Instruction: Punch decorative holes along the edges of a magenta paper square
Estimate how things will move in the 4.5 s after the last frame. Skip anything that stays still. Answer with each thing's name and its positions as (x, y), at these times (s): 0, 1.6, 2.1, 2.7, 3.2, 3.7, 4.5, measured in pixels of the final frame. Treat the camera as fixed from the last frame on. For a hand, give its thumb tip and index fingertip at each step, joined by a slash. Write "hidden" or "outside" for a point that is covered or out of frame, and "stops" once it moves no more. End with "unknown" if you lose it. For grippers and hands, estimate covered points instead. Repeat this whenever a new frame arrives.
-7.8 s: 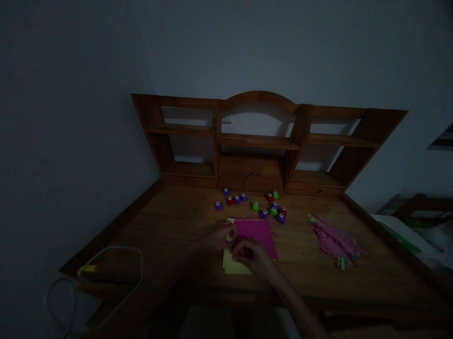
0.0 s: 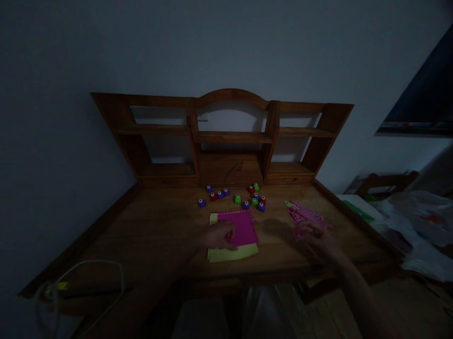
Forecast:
magenta paper square: (237, 228) (220, 222) (215, 211) (232, 226) stops
left hand: (236, 251)/(232, 241) (205, 228)/(209, 228) (209, 228)/(210, 226) (215, 226)/(222, 215) (218, 243)/(223, 242) (220, 246)/(221, 246) (227, 244)/(223, 245)

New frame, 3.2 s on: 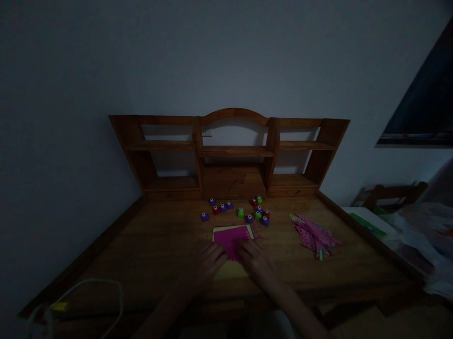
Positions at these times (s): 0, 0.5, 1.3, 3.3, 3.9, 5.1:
left hand: (222, 259)/(227, 259) (223, 264)/(225, 263) (231, 261)/(227, 263) (233, 264)/(226, 255) (225, 267)/(222, 256) unknown
right hand: (242, 257)/(234, 250) (242, 264)/(239, 262) (246, 258)/(243, 259) (240, 260)/(242, 256) (240, 260)/(242, 256) (249, 264)/(254, 254)

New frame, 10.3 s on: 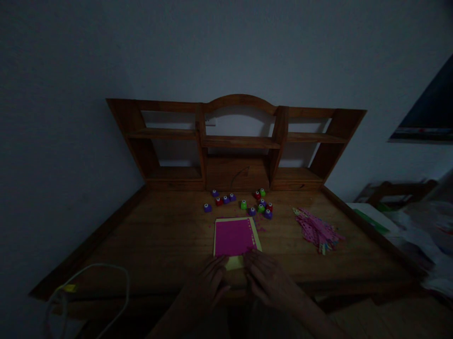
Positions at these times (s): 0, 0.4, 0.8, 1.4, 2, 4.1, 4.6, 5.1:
left hand: (226, 286)/(231, 265) (221, 285)/(227, 263) (216, 284)/(223, 262) (215, 287)/(224, 263) (215, 288)/(223, 263) unknown
right hand: (255, 280)/(243, 262) (260, 277)/(248, 260) (266, 275)/(254, 260) (265, 276)/(255, 260) (265, 277)/(255, 260) (259, 250)/(256, 243) (252, 240)/(250, 235) (236, 262)/(233, 250)

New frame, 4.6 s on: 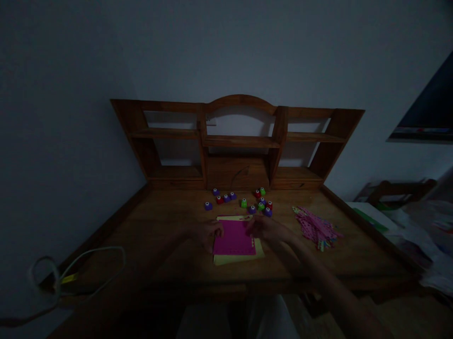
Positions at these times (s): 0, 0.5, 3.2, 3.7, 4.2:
right hand: (252, 236)/(250, 232) (236, 258)/(233, 246) (216, 250)/(224, 245) stops

